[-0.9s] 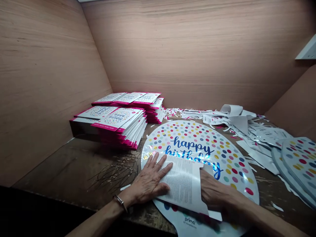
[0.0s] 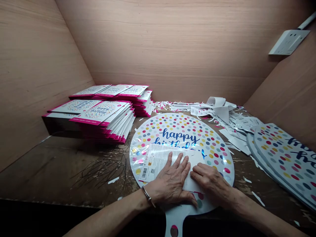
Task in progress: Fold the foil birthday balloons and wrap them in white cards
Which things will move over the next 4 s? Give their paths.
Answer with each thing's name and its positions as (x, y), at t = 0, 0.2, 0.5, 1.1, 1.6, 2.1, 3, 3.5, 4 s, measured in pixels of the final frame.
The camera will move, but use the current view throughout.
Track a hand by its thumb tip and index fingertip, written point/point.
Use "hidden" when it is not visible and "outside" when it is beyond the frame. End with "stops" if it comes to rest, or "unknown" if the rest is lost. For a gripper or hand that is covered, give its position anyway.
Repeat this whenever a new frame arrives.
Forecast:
white card sleeve: (170, 168) (169, 168) (169, 168) (169, 168) (176, 173) (189, 165) (181, 167) (173, 184) (218, 193)
right hand: (194, 179)/(194, 181) (199, 181)/(192, 181) (202, 181)/(195, 182) (198, 185)/(191, 177) (214, 159)/(212, 166) (247, 233)/(234, 215) (198, 184)/(198, 187) (208, 232)/(193, 218) (224, 168)/(211, 155)

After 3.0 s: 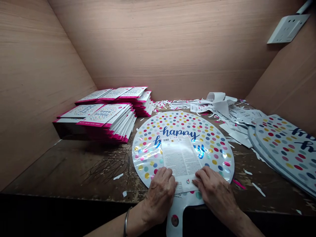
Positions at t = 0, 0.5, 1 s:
white card sleeve: (180, 162) (172, 177) (205, 179)
left hand: (174, 181)/(175, 185) (181, 226)/(185, 214) (198, 151)/(198, 162)
right hand: (196, 177)/(197, 180) (204, 218)/(191, 207) (213, 158)/(199, 146)

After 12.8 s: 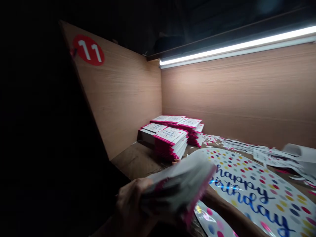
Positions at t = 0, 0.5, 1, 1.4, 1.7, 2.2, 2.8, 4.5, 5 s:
polka-dot foil birthday balloon: (244, 194) (244, 194) (244, 194) (244, 194) (247, 191) (249, 190) (248, 183) (281, 199) (273, 226)
stack of white card sleeves: (175, 184) (125, 160) (129, 155) stops
left hand: (156, 203)/(153, 186) (136, 161)/(134, 157) (181, 175)/(179, 165) outside/(237, 214) outside/(237, 215) (214, 197)/(217, 209) (205, 161)/(201, 166) (200, 152)/(200, 152) outside

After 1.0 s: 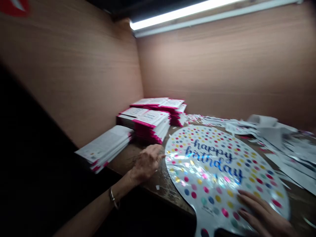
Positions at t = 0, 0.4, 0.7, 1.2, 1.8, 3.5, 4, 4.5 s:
polka-dot foil birthday balloon: (215, 163) (215, 163) (217, 161) (218, 161) (219, 154) (242, 162) (233, 185) (213, 174)
left hand: (162, 157)/(161, 148) (208, 201)/(209, 179) (209, 202)/(209, 180) (191, 170)/(193, 179) (185, 141)/(181, 146) (181, 133)/(181, 133) (237, 227)/(234, 208) (209, 182)/(207, 185)
right hand: (245, 219)/(239, 201) (213, 217)/(211, 201) (212, 204)/(211, 207) (221, 183)/(217, 180) (258, 164)/(257, 172) unknown

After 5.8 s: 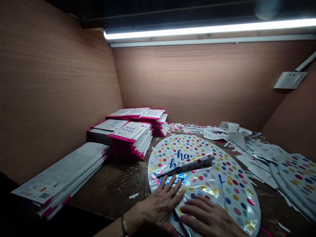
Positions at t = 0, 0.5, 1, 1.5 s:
polka-dot foil birthday balloon: (193, 188) (192, 190) (193, 191) (189, 179)
left hand: outside/(189, 194) outside/(190, 204) (189, 234)/(197, 230) (171, 184)/(168, 186)
right hand: outside/(176, 226) (194, 162)/(190, 155) (194, 163)/(190, 155) (204, 155)/(202, 143)

